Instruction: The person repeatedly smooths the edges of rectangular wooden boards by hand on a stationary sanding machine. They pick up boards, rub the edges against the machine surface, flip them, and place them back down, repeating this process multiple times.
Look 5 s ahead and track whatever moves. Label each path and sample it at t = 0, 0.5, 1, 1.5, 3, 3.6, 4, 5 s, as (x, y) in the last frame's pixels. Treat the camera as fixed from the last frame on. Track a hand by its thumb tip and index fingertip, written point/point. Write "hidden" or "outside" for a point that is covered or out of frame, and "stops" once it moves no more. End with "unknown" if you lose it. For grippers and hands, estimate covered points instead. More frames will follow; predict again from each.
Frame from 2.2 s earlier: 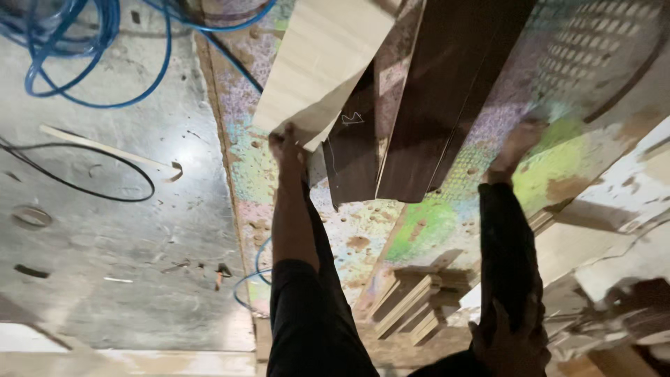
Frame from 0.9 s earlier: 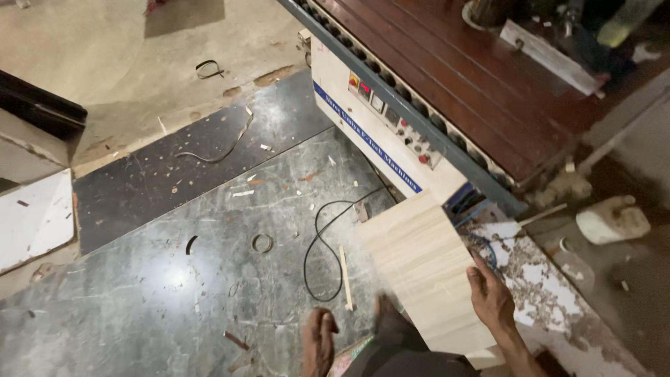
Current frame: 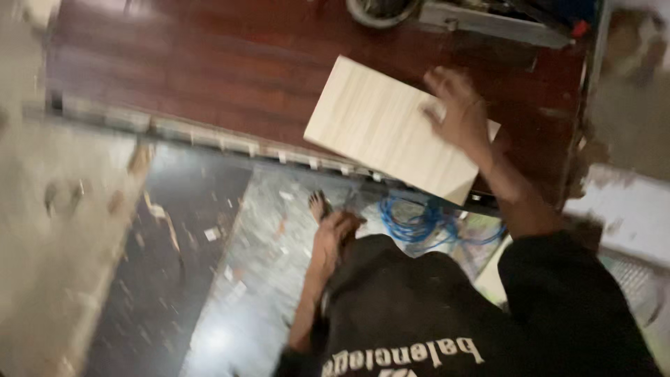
light wooden board: (398, 130) (423, 140) (431, 120) (407, 101) (452, 132) (427, 117) (351, 70) (242, 72)
left hand: (349, 233)/(360, 221) (328, 150)/(323, 147) (340, 162)/(334, 159) (337, 148)/(340, 139) (361, 127)/(361, 112) (320, 18)/(323, 11) (278, 33)/(269, 17) (160, 85)/(155, 88)
right hand: (419, 110)/(426, 73) (399, 191)/(417, 141) (403, 160)/(425, 124) (474, 153)/(484, 143) (438, 185)/(458, 139) (401, 161)/(428, 123) (321, 118)/(351, 82) (250, 116)/(239, 88)

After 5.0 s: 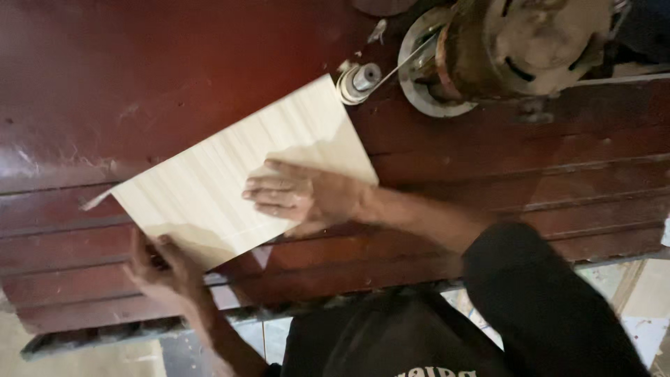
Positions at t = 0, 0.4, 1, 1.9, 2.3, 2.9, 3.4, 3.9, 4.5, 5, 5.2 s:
light wooden board: (246, 173) (246, 162) (281, 110) (222, 150) (315, 252) (332, 282) (65, 350) outside outside outside outside
left hand: (150, 237)/(141, 231) (226, 272)/(202, 272) (228, 181)/(223, 148) (263, 258)/(192, 256) (269, 310)/(244, 296) (292, 342)/(273, 326) (125, 358)/(116, 349) outside outside outside outside
right hand: (281, 242)/(255, 209) (230, 149)/(232, 144) (288, 173)/(288, 139) (267, 121)/(252, 130) (345, 270)/(357, 249) (364, 292)/(385, 260) (123, 374)/(75, 343) (31, 309)/outside (24, 318)/outside (21, 314)/outside (27, 321)/outside

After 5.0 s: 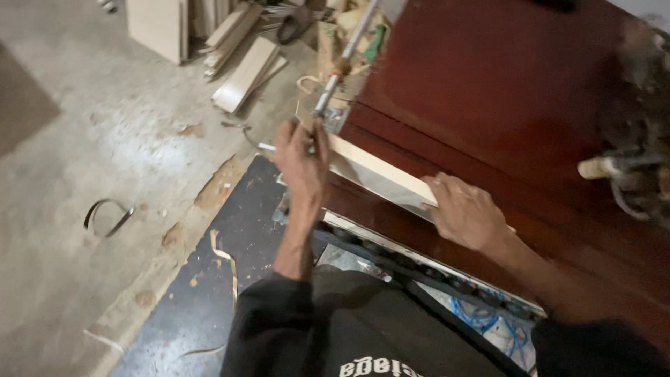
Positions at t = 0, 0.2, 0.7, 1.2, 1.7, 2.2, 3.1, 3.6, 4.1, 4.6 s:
light wooden board: (393, 180) (395, 182) (407, 184) (431, 198) (478, 174) (423, 185) (442, 202) (457, 188) (459, 221) (466, 221)
left hand: (319, 121)/(312, 133) (321, 121)/(310, 121) (340, 128)/(334, 122) (336, 121)/(316, 113) (325, 189)/(290, 101) (371, 154)/(404, 86) (418, 119)/(476, 30) (378, 140)/(421, 109) (450, 192)/(541, 93) (639, 228)/(639, 93)
right hand: (426, 204)/(431, 177) (432, 209)/(433, 182) (437, 209)/(442, 182) (463, 236)/(484, 208) (525, 214)/(523, 166) (441, 213)/(446, 159) (464, 222)/(465, 181) (477, 217)/(476, 156) (471, 238)/(491, 191) (485, 233)/(511, 200)

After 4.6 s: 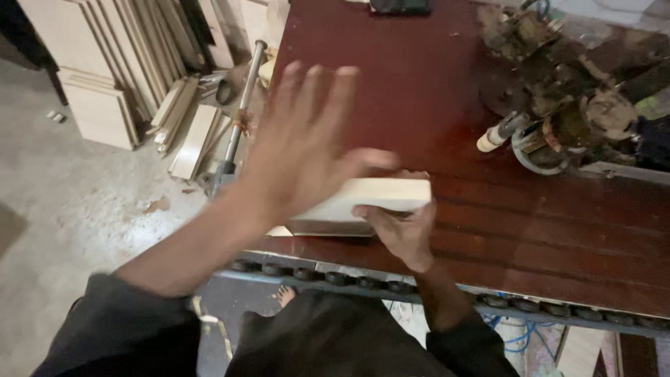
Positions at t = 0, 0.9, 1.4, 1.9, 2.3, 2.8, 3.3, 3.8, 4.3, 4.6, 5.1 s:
light wooden board: (351, 204) (355, 196) (365, 193) (342, 188) (337, 176) (404, 178) (368, 176) (358, 182) (343, 190) (346, 184) (366, 200)
left hand: (416, 161)/(384, 56) (483, 178)/(473, 89) (402, 205)/(395, 161) (364, 193)/(372, 168) (377, 177)/(361, 161) (163, 213)/(189, 138) (233, 170)/(266, 111) (242, 148)/(280, 99) (315, 126)/(319, 53) (532, 217)/(515, 100) (437, 169)/(447, 85)
right hand: (365, 210)/(388, 174) (392, 196)/(399, 173) (454, 199)/(453, 149) (459, 193)/(485, 84) (364, 215)/(371, 174) (449, 192)/(466, 138) (356, 198)/(354, 163) (333, 193)/(341, 165) (354, 203)/(425, 174) (371, 186)/(398, 149) (377, 191)/(405, 152)

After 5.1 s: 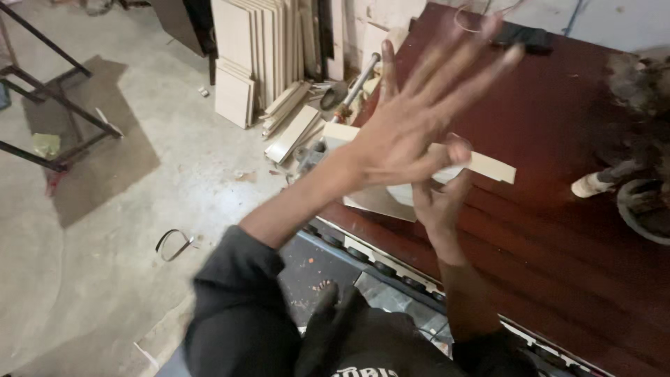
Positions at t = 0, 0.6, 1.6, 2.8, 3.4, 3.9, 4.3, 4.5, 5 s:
light wooden board: (393, 173) (366, 143) (374, 159) (356, 189) (357, 202) (336, 199) (394, 208) (372, 196) (376, 203)
left hand: (461, 143)/(488, 62) (521, 202)/(543, 111) (395, 4)/outside (418, 239)/(459, 186) (487, 238)/(503, 155) (505, 256)/(543, 193) (367, 143)/(362, 141) (404, 161)/(390, 137) (402, 169)/(414, 136)
right hand: (405, 167)/(442, 136) (392, 158)/(423, 135) (387, 160)/(407, 143) (388, 211)/(394, 183) (405, 236)/(428, 220) (393, 232)/(403, 223) (428, 236)/(439, 232) (416, 234)/(426, 224) (421, 237)/(429, 230)

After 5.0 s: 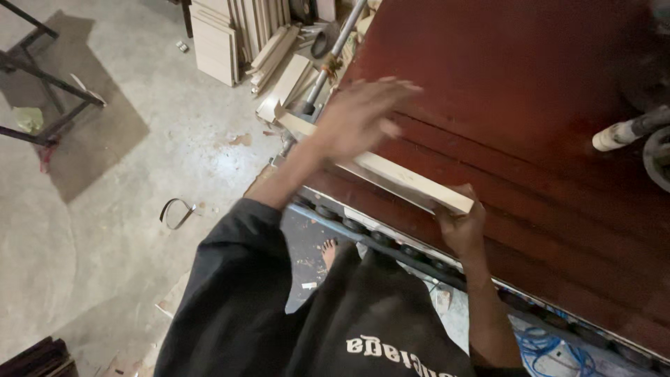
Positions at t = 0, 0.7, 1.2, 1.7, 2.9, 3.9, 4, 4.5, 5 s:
light wooden board: (382, 171) (413, 154) (401, 160) (403, 133) (426, 165) (351, 132) (391, 165) (403, 178) (362, 166)
left hand: (407, 131)/(418, 91) (395, 139)/(395, 72) (377, 59)/(467, 32) (622, 320)/outside (319, 107)/(368, 142) (471, 227)/(521, 147) (434, 182)/(470, 131) (354, 113)/(354, 105) (518, 271)/(569, 208)
right hand: (433, 202)/(441, 193) (441, 168)/(477, 129) (385, 168)/(427, 125) (482, 205)/(518, 142) (450, 178)/(479, 133) (410, 178)/(436, 154) (392, 177)/(411, 156) (443, 205)/(480, 183) (432, 212)/(452, 197)

